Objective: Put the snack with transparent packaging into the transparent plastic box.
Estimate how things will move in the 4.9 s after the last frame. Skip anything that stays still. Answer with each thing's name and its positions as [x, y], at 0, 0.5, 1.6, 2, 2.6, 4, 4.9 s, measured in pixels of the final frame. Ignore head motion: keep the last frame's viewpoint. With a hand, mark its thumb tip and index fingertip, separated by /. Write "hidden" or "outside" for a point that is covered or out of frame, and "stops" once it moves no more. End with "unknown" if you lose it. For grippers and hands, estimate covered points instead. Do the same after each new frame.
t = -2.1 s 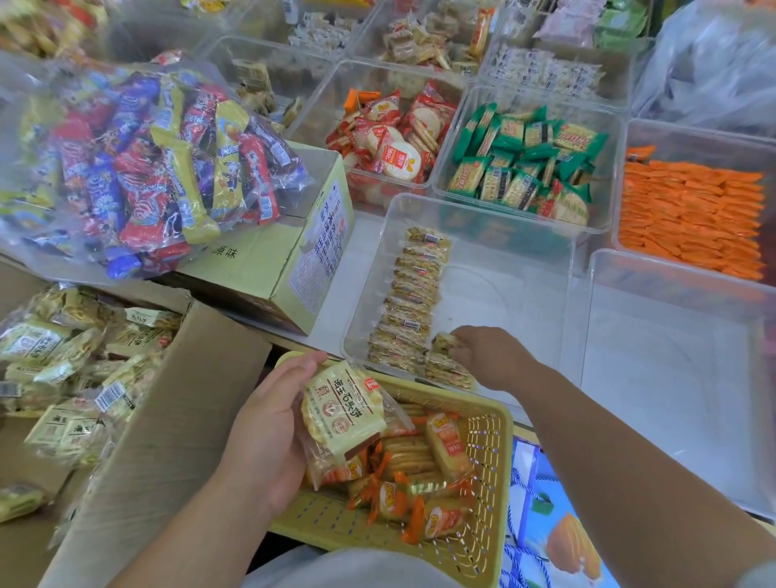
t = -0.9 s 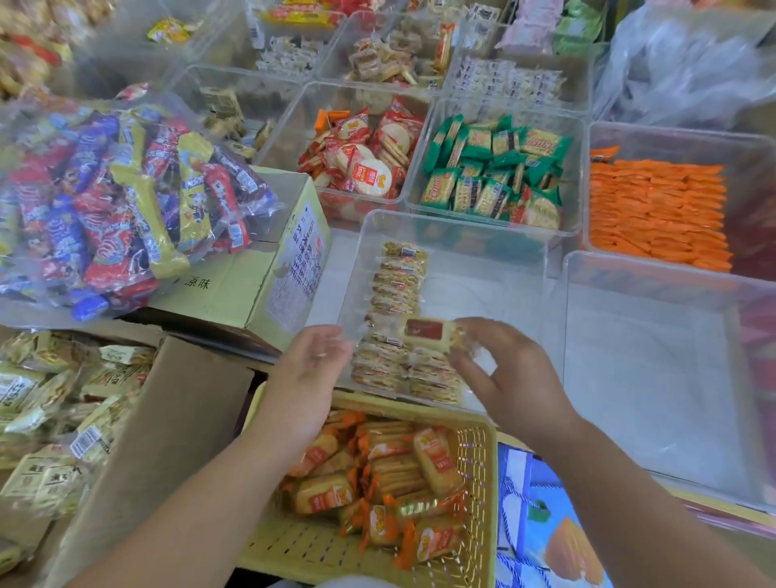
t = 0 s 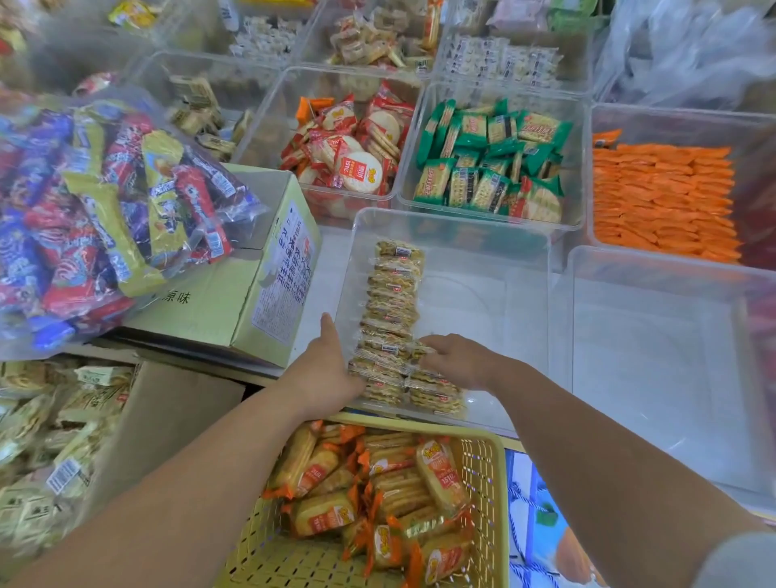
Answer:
bunch of clear-wrapped biscuit packets: outside outside outside outside outside [49, 541] outside
left hand: [360, 377]/[321, 304] [283, 421]/[270, 365] outside outside outside/[23, 473] [43, 544]/[68, 499] outside
right hand: [422, 356]/[420, 338] [405, 329]/[411, 311] outside/[49, 547] outside/[53, 556] outside/[48, 566] outside/[49, 569] outside

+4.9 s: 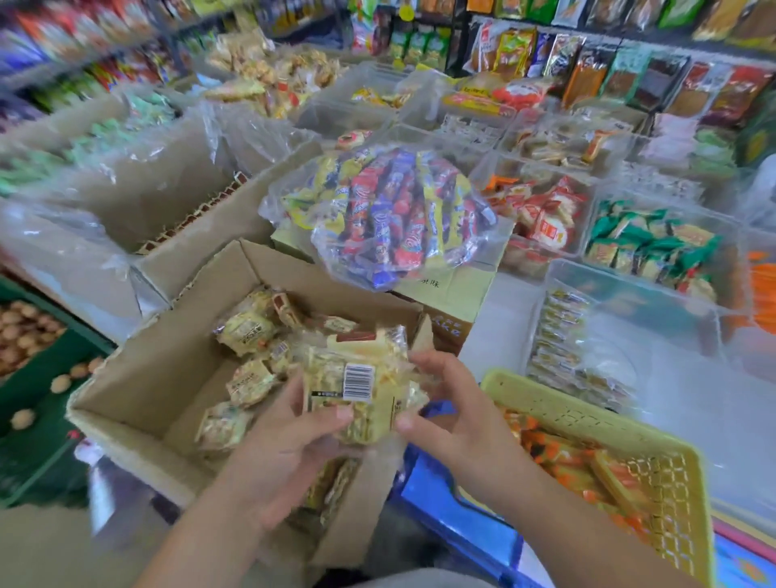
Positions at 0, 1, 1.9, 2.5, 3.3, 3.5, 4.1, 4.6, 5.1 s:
bunch of clear-wrapped biscuit packets: [354, 388] [516, 373] [568, 375] [550, 379] [590, 375] [593, 391] [572, 373] [569, 374] [612, 369]
clear-wrapped yellow biscuit packet: hidden [642, 378] [646, 349] [593, 372] [632, 340] stops
clear-wrapped yellow biscuit packet: hidden hidden hidden hidden hidden [641, 370] [628, 354] [605, 369] [611, 368]
left hand: [359, 418]/[353, 364] [520, 365]/[523, 359] [574, 364]/[568, 357] [556, 368]/[551, 361] [610, 364]/[597, 361] [598, 353]/[604, 371] [546, 349]/[572, 354] [551, 353]/[563, 358] [609, 350]/[611, 345]
right hand: [396, 417]/[403, 360] [667, 405]/[690, 390] [671, 358]/[661, 346] [612, 369]/[595, 363] [648, 408]/[622, 348] [628, 412]/[608, 348] [647, 359]/[626, 347] [609, 379]/[588, 357] [643, 403]/[630, 344]

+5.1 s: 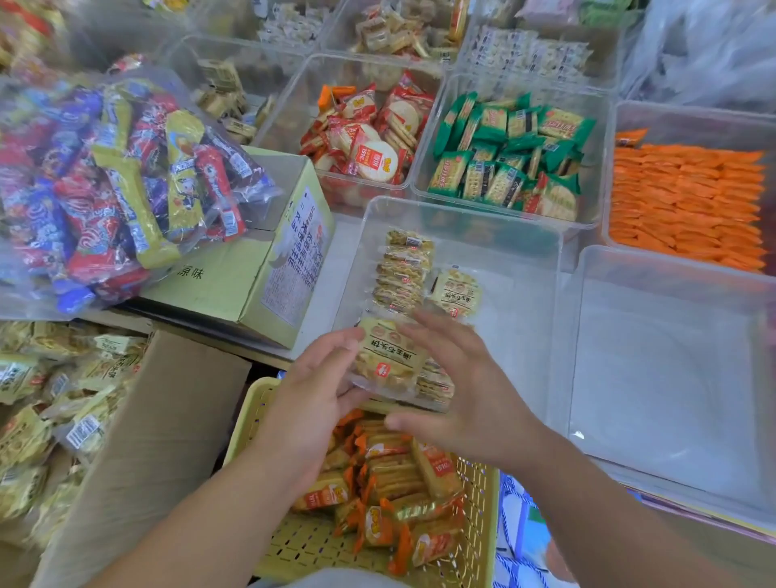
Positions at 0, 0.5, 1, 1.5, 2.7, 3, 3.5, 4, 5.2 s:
bunch of clear-wrapped biscuit packets: [388, 356] [456, 289] [434, 313] [451, 318] [451, 318] [451, 318] [451, 318] hidden hidden
clear-wrapped yellow biscuit packet: [455, 292] [455, 292] [455, 292] [451, 280] [470, 274] [457, 272] [449, 225] [414, 232] [407, 236]
left hand: [353, 347]/[373, 332] [396, 328]/[376, 288] [385, 346]/[337, 285] [384, 340]/[338, 283] [433, 283]/[411, 239] [433, 287]/[414, 247] [431, 286]/[422, 244] [396, 273]/[382, 233] [373, 266]/[346, 222]
right hand: [388, 415]/[394, 327] [473, 295]/[465, 281] [438, 306]/[426, 302] [454, 295]/[476, 266] [448, 296]/[479, 259] [462, 294]/[467, 269] [456, 232]/[463, 225] [422, 230]/[435, 232] [443, 235]/[450, 250]

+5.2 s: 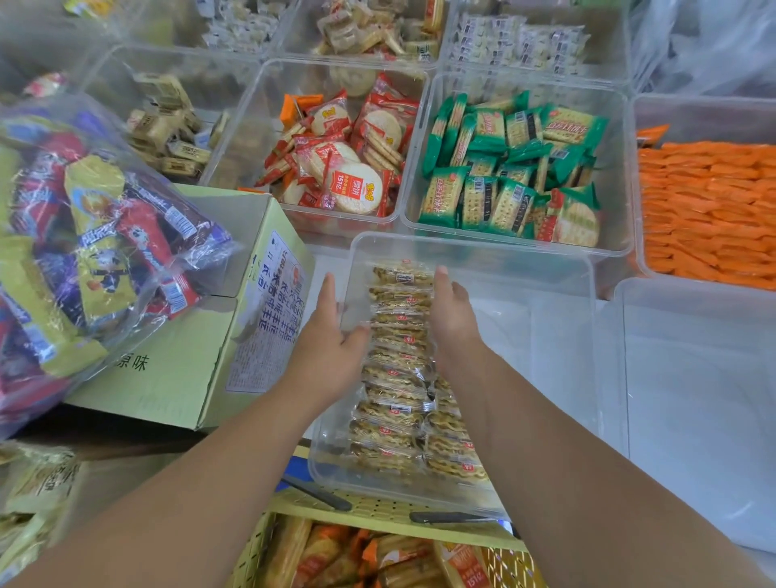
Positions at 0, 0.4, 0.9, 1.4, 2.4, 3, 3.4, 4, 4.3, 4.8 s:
clear-wrapped yellow biscuit packet: hidden hidden [17, 576] [17, 576] [17, 576] [17, 576] [57, 525] outside outside outside
left hand: [364, 320]/[327, 268] [362, 334]/[338, 281] [277, 449]/[264, 388] outside outside outside outside outside outside outside
right hand: [445, 271]/[452, 282] [422, 270]/[434, 279] [443, 334]/[447, 339] outside outside outside/[0, 574] outside/[27, 526] outside outside outside

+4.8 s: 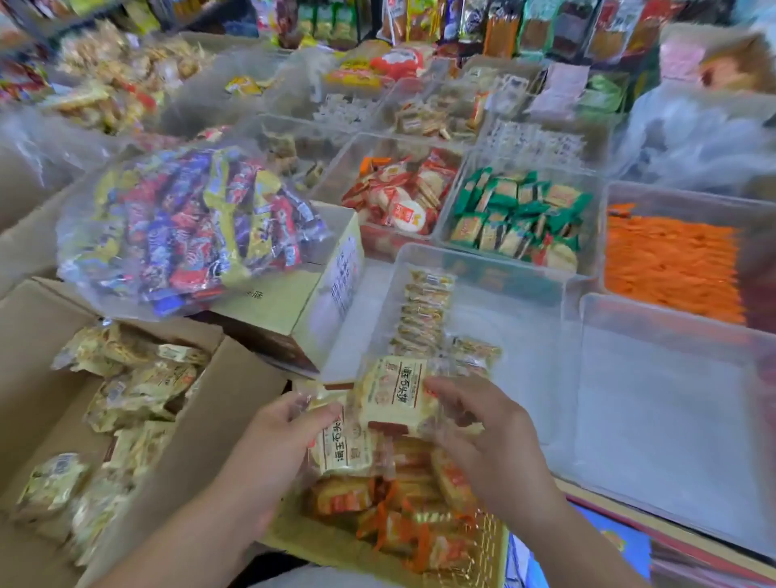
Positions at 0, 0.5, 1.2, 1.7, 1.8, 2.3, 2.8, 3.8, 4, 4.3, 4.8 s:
clear-wrapped yellow biscuit packet: [398, 394] [504, 302] [462, 335] [459, 332] [459, 334] [461, 328] [464, 325] [464, 325] [464, 325] hidden hidden
bunch of clear-wrapped biscuit packets: [342, 436] [394, 382] [388, 386] [390, 384] [390, 384] [382, 371] [420, 364] [377, 351] [376, 352] [400, 335] [432, 350]
clear-wrapped yellow biscuit packet: hidden hidden hidden hidden hidden hidden [427, 355] [452, 323] [455, 319] [464, 314] [464, 314]
left hand: [341, 398]/[342, 387] [381, 358]/[384, 366] [370, 369]/[379, 369] [374, 367]/[382, 364] [375, 365]/[383, 362] [359, 347]/[371, 351] [402, 336]/[414, 345] [357, 344]/[379, 344] [354, 342]/[373, 342] [374, 328]/[395, 326] [401, 317]/[411, 345]
right hand: [425, 424]/[418, 386] [515, 304]/[527, 308] [457, 330]/[457, 322] [446, 349]/[451, 317] [443, 350]/[448, 320] [452, 335]/[460, 307] [403, 387]/[420, 329] [456, 318]/[455, 308] [456, 318]/[458, 301] [431, 337]/[428, 309] [439, 394]/[438, 333]

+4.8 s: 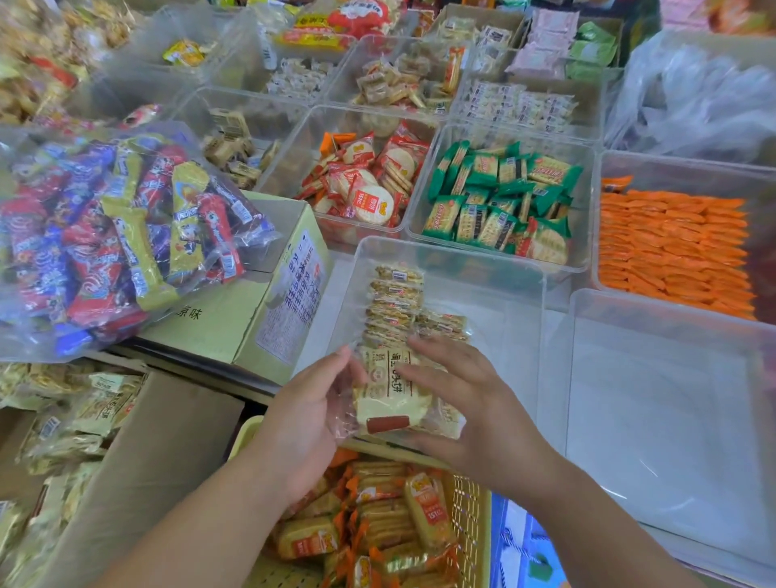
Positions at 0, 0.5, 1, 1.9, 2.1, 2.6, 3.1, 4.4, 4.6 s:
bunch of clear-wrapped biscuit packets: [390, 390] [455, 284] [433, 308] [429, 315] [429, 315] hidden hidden hidden hidden
bunch of clear-wrapped biscuit packets: outside outside outside outside outside outside [17, 517] [1, 488] outside
clear-wrapped yellow biscuit packet: hidden hidden hidden [108, 410] [108, 410] [108, 410] [108, 410] [57, 427] [9, 427]
left hand: [350, 350]/[364, 384] [379, 394]/[323, 332] [380, 398]/[324, 326] [160, 510]/[150, 457] outside outside outside/[1, 503] outside outside
right hand: [403, 439]/[400, 363] [459, 290]/[467, 280] [432, 301]/[433, 301] [253, 419]/[263, 380] [26, 547]/[58, 495] outside/[50, 530] outside/[56, 542] outside/[5, 454] outside

